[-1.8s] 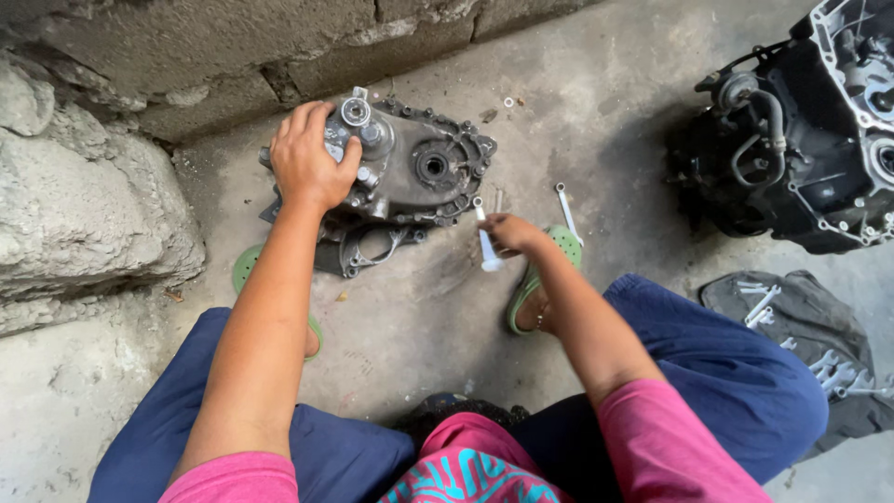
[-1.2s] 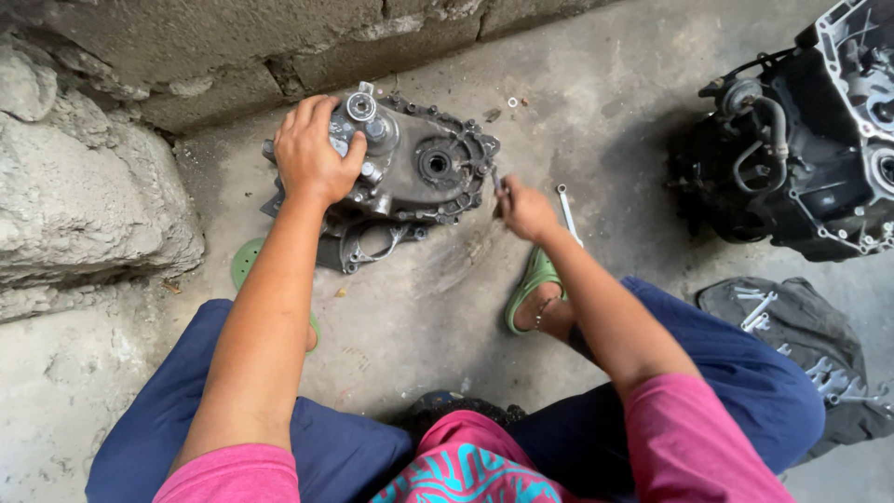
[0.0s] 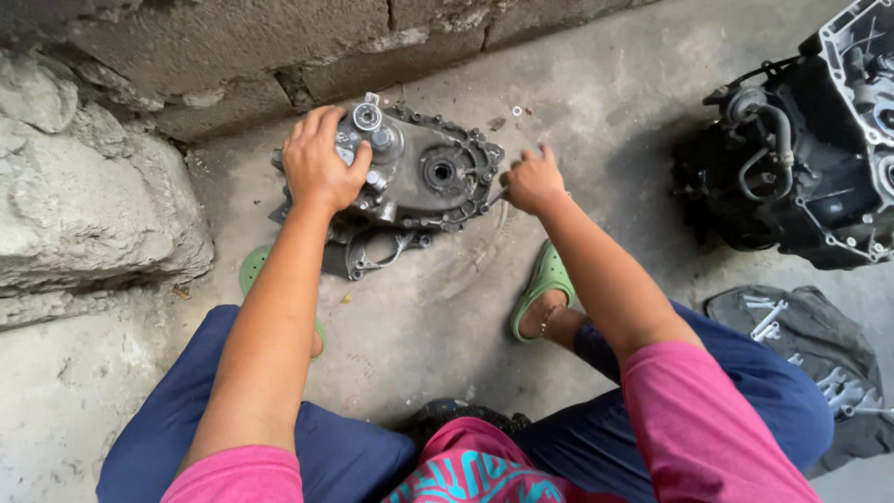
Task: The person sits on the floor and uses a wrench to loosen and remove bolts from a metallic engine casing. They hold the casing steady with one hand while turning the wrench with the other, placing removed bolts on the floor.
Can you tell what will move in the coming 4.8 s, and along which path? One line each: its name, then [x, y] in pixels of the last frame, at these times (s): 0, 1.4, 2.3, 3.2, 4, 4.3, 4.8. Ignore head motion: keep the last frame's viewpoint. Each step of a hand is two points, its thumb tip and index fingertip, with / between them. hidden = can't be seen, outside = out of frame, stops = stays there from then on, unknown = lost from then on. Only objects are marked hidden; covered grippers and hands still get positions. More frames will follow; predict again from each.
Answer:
silver combination wrench: [500, 194] [458, 225] [504, 188] [456, 215] [514, 185] [462, 235] [455, 222]
right hand: [502, 197]/[511, 188] [466, 212]/[455, 216] [505, 191]/[507, 190] [466, 204]/[447, 206] [513, 188]/[518, 180] [473, 219]/[464, 222] [469, 205]/[453, 208]

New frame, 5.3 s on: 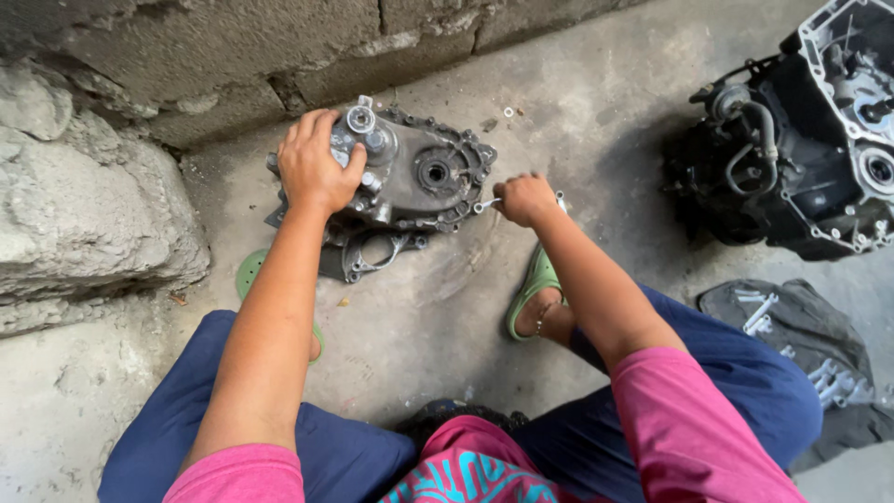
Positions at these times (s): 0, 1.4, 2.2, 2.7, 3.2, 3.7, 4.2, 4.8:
silver combination wrench: [497, 201] [487, 166] [459, 229] [485, 169] [461, 237] [498, 231] [490, 187] [456, 227]
right hand: [494, 208]/[501, 202] [485, 183]/[491, 181] [465, 214]/[454, 216] [485, 183]/[490, 178] [469, 220]/[459, 223] [482, 234]/[477, 238] [487, 194]/[491, 191] [467, 212]/[452, 213]

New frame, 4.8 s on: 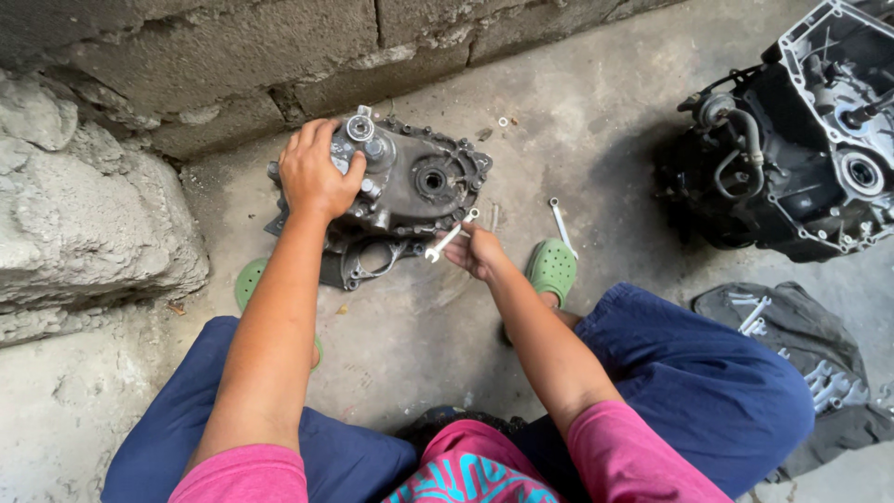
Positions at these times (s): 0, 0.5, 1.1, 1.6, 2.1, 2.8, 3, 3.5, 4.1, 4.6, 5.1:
silver combination wrench: [453, 235] [455, 237] [495, 228] [493, 203] [458, 241] [490, 184] [494, 188] [458, 240] [473, 182] [459, 242] [455, 238]
right hand: [464, 220]/[449, 221] [463, 221]/[450, 224] [486, 226]/[484, 230] [491, 197]/[489, 203] [463, 227]/[455, 230] [487, 194]/[490, 184] [499, 192]/[503, 188] [461, 229]/[454, 232] [478, 192]/[480, 188] [460, 231]/[455, 236] [460, 228]/[452, 230]

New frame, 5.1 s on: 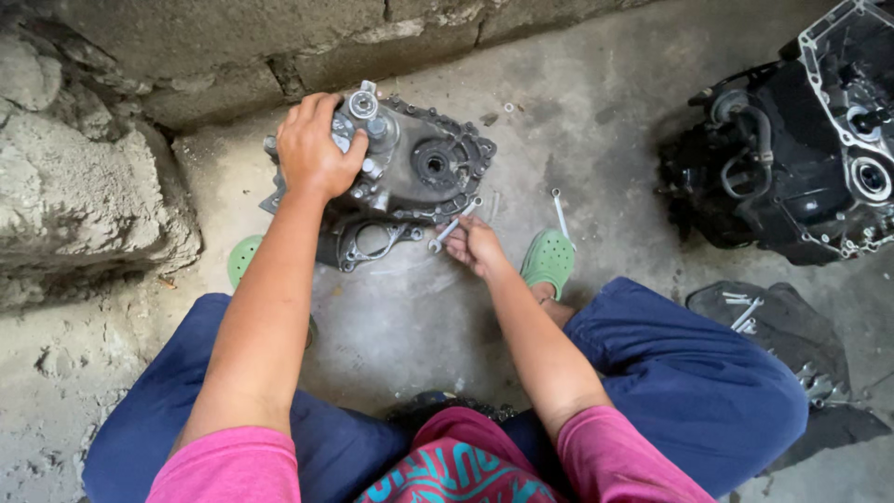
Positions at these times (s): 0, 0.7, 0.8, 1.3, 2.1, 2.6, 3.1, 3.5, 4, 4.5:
silver combination wrench: [454, 224] [477, 234] [502, 230] [496, 165] [457, 226] [493, 188] [481, 223] [452, 223] [484, 186] [494, 221]
left hand: [361, 133]/[338, 100] [362, 134]/[340, 101] [362, 136]/[340, 102] [363, 135]/[341, 100] [363, 133]/[339, 99] [360, 132]/[338, 97] [379, 136]/[333, 86] [386, 137]/[327, 88] stops
right hand: [460, 214]/[451, 215] [474, 223]/[468, 230] [486, 218]/[485, 226] [497, 173]/[498, 166] [462, 211]/[449, 215] [496, 194]/[506, 186] [482, 205]/[477, 202] [461, 202]/[449, 208] [484, 190]/[494, 182] [492, 205]/[487, 207]

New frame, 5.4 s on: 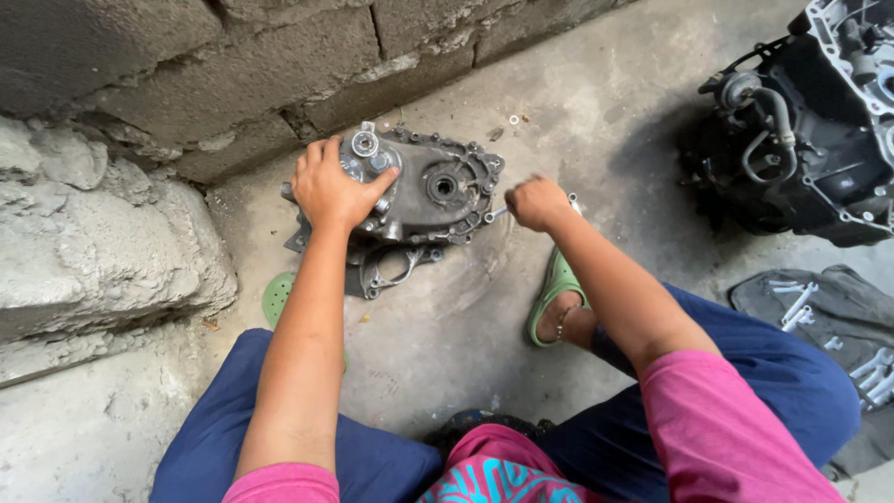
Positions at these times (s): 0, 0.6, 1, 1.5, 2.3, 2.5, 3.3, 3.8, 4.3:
silver combination wrench: [507, 210] [478, 249] [504, 242] [516, 186] [480, 251] [504, 233] [489, 248] [493, 231] [487, 257]
left hand: [394, 173]/[337, 139] [393, 171]/[338, 138] [395, 171]/[339, 138] [394, 171]/[337, 138] [389, 163]/[341, 141] [374, 154]/[342, 145] stops
right hand: [513, 206]/[516, 207] [482, 231]/[472, 236] [490, 229]/[488, 241] [519, 189]/[524, 185] [480, 231]/[471, 239] [500, 235]/[501, 244] [487, 227]/[480, 238] [489, 230]/[488, 241] [488, 237]/[478, 249]

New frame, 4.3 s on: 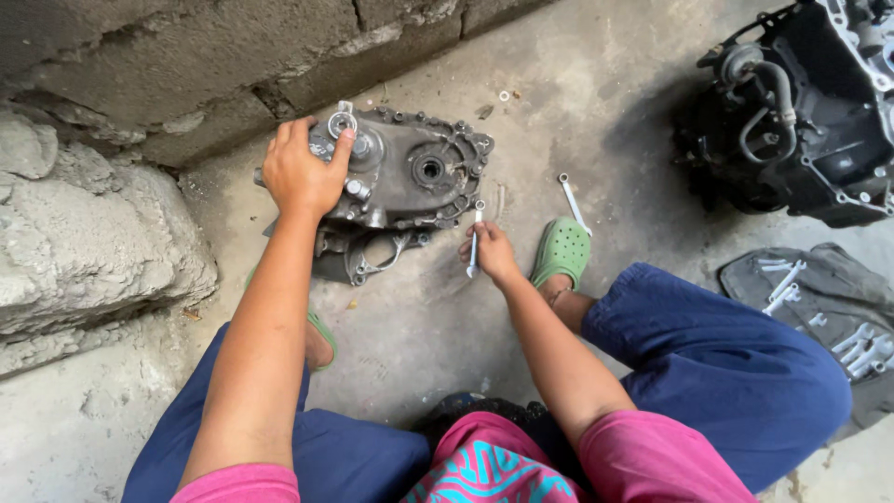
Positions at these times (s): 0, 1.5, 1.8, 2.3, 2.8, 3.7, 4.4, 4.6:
silver combination wrench: [475, 239] [506, 163] [460, 126] [490, 197] [504, 150] [495, 193] [503, 153] [496, 131]
right hand: [476, 219]/[465, 231] [491, 164]/[504, 167] [469, 137]/[475, 128] [482, 175]/[478, 193] [495, 159]/[503, 149] [482, 171]/[481, 188] [497, 158]/[505, 149] [494, 144]/[497, 134]

